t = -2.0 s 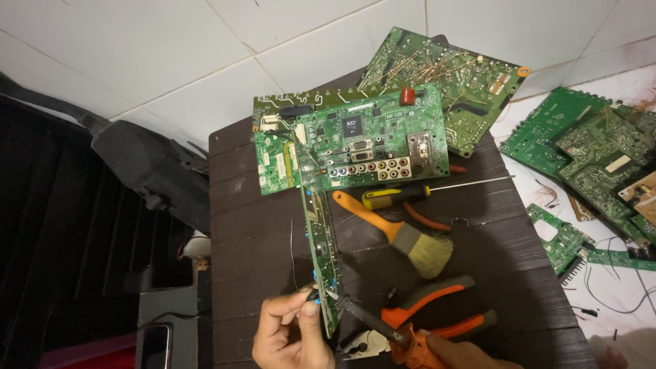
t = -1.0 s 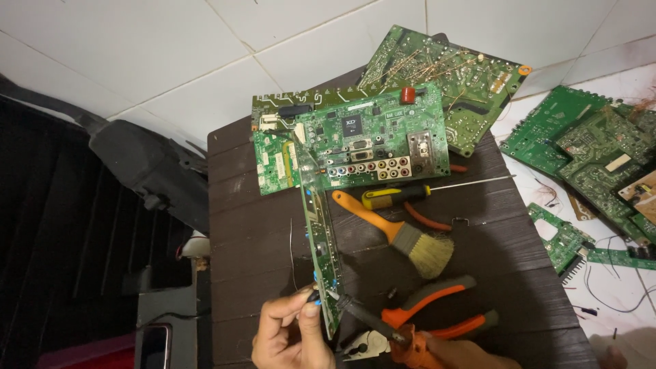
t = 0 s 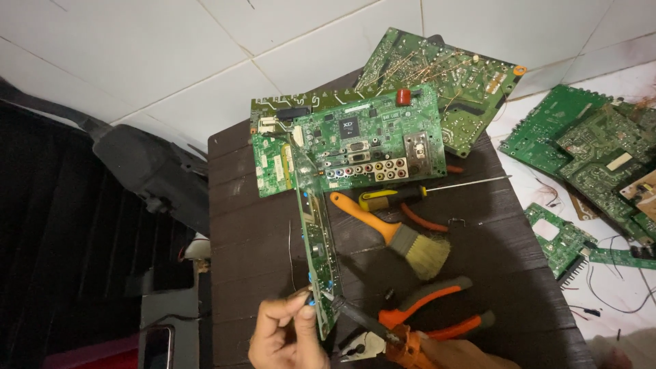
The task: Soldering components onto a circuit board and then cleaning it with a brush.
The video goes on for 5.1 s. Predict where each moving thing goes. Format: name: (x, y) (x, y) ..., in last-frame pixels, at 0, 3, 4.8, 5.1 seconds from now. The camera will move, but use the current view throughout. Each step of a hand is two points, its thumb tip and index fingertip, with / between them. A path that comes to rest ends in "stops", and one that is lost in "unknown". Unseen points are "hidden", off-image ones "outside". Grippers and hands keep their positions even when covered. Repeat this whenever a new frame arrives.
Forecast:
right hand: (402, 357)/(400, 334) (404, 357)/(405, 337) (410, 363)/(420, 368) (427, 360)/(414, 338)

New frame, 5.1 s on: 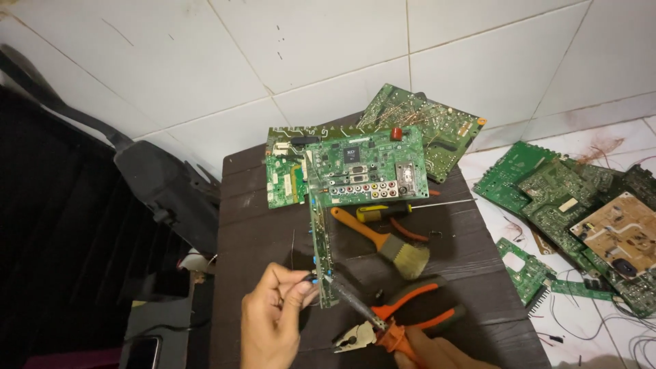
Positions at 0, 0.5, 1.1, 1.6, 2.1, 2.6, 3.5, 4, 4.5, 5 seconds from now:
green circuit board with white border: (320, 236) (321, 234) (325, 233) (303, 225) (280, 253) (324, 289) (352, 157) (339, 169) (339, 167) (343, 149)
orange-handled soldering iron: (388, 332) (387, 334) (383, 340) (430, 304) (382, 274) (387, 267) (398, 253) (583, 359) outside outside
left hand: (307, 284)/(310, 284) (306, 283)/(307, 280) (305, 280)/(305, 282) (269, 269)/(271, 270) (236, 297)/(229, 303) (215, 328)/(251, 300) (315, 159)/(318, 140) (303, 172)/(317, 157) (293, 164)/(310, 150) outside
right hand: (412, 347)/(402, 329) (407, 348)/(402, 326) (400, 348)/(401, 330) (443, 328)/(433, 295) (397, 285)/(390, 261) (428, 256)/(419, 242) (430, 256)/(423, 241) outside outside outside

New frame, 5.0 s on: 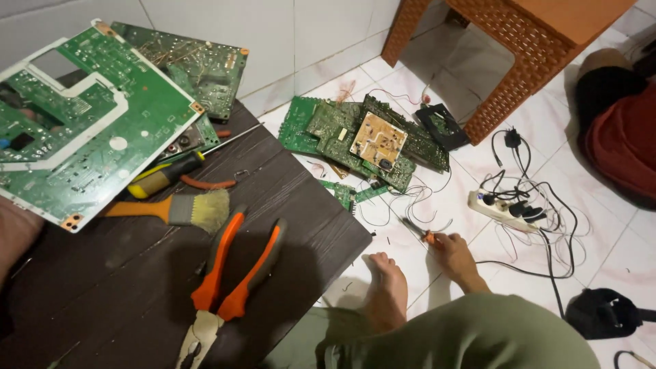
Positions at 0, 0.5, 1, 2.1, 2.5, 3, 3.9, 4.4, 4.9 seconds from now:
green circuit board with white border: (87, 125) (92, 142) (78, 136) (97, 115) (109, 118) (113, 117) (88, 135) (70, 131) (106, 119)
orange-handled soldering iron: (426, 236) (441, 261) hidden hidden hidden hidden hidden hidden hidden
orange-handled paintbrush: (169, 209) (169, 209) (169, 209) (80, 166) (58, 138) (99, 192) (74, 55) (127, 96) (104, 167)
left hand: (373, 257)/(388, 259) outside/(21, 123) outside (3, 138)/outside (19, 154)/(10, 119) outside outside/(5, 142) outside outside/(32, 152)
right hand: (433, 244)/(433, 235) (446, 212)/(446, 201) (182, 201)/(185, 189) outside outside (12, 240)/outside outside (49, 109)/(30, 99) (6, 185)/outside

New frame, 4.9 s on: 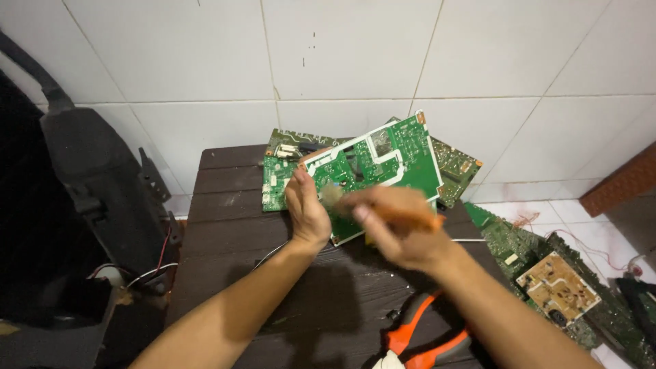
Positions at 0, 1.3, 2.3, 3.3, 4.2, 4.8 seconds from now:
green circuit board with white border: (373, 174) (369, 176) (366, 179) (392, 172) (385, 171) (383, 174)
orange-handled paintbrush: (379, 208) (411, 186) (441, 164) (386, 219) (400, 204) (411, 198)
left hand: (298, 178)/(320, 175) (306, 170)/(323, 175) (361, 175)/(335, 152) (371, 192)/(351, 152) (368, 191)/(344, 149) (370, 190)/(344, 148)
right hand: (358, 202)/(348, 194) (382, 183)/(371, 184) (421, 157)/(409, 143) (348, 214)/(327, 207) (379, 194)/(367, 186) (389, 190)/(374, 185)

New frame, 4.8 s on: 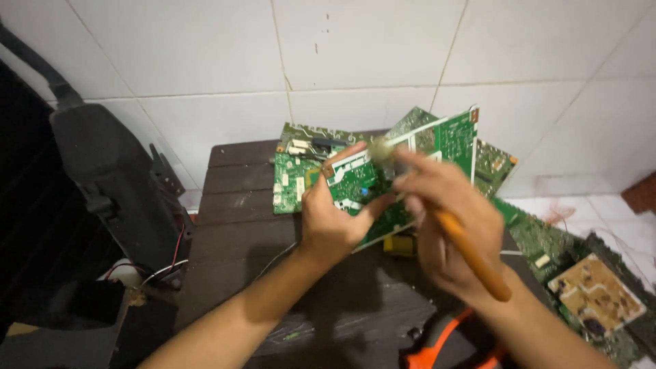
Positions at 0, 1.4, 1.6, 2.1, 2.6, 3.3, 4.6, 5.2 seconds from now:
green circuit board with white border: (402, 176) (383, 178) (382, 178) (388, 179) (383, 179) (392, 169) (380, 179) (383, 179)
orange-handled paintbrush: (436, 210) (476, 175) (459, 186) (437, 207) (441, 199) (391, 227) (463, 175) (438, 196)
left hand: (387, 195)/(357, 148) (351, 183)/(336, 171) (347, 180)/(333, 171) (349, 184)/(338, 176) (336, 187)/(331, 181) (323, 171)/(337, 182) (336, 172)/(334, 167) (344, 185)/(331, 162)
right hand: (409, 200)/(392, 194) (447, 161)/(433, 157) (425, 174)/(412, 169) (400, 198)/(388, 197) (398, 193)/(392, 195) (360, 233)/(354, 231) (433, 165)/(420, 173) (403, 188)/(391, 180)

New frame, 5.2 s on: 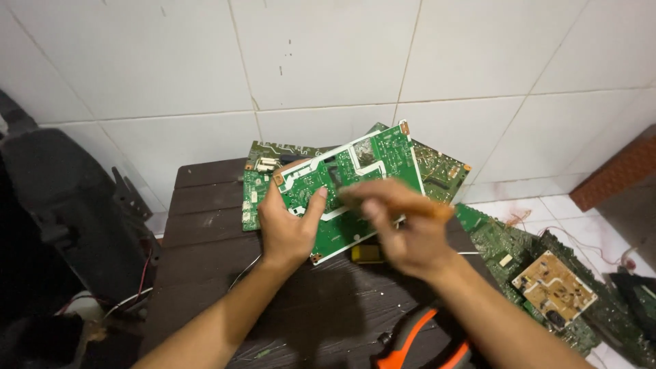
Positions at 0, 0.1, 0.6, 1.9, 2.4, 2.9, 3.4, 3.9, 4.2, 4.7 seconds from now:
green circuit board with white border: (348, 191) (348, 189) (347, 188) (366, 160) (333, 154) (329, 155) (338, 156) (349, 158) (348, 169) (340, 168)
orange-handled paintbrush: (395, 203) (426, 181) (428, 185) (434, 172) (454, 156) (393, 199) (379, 221) (377, 205) (366, 172) (369, 188)
left hand: (312, 198)/(299, 176) (313, 199)/(300, 177) (296, 187)/(304, 175) (314, 173)/(312, 158) (329, 198)/(319, 190) (331, 208)/(315, 190) (342, 212)/(324, 200) (333, 208)/(326, 198) (311, 186)/(334, 182) (349, 215)/(334, 198)
right hand: (363, 197)/(352, 190) (390, 170)/(379, 160) (392, 174)/(383, 166) (405, 162)/(396, 153) (430, 149)/(408, 144) (371, 189)/(360, 171) (343, 211)/(331, 204) (356, 199)/(333, 182) (325, 160)/(320, 129) (340, 201)/(330, 183)

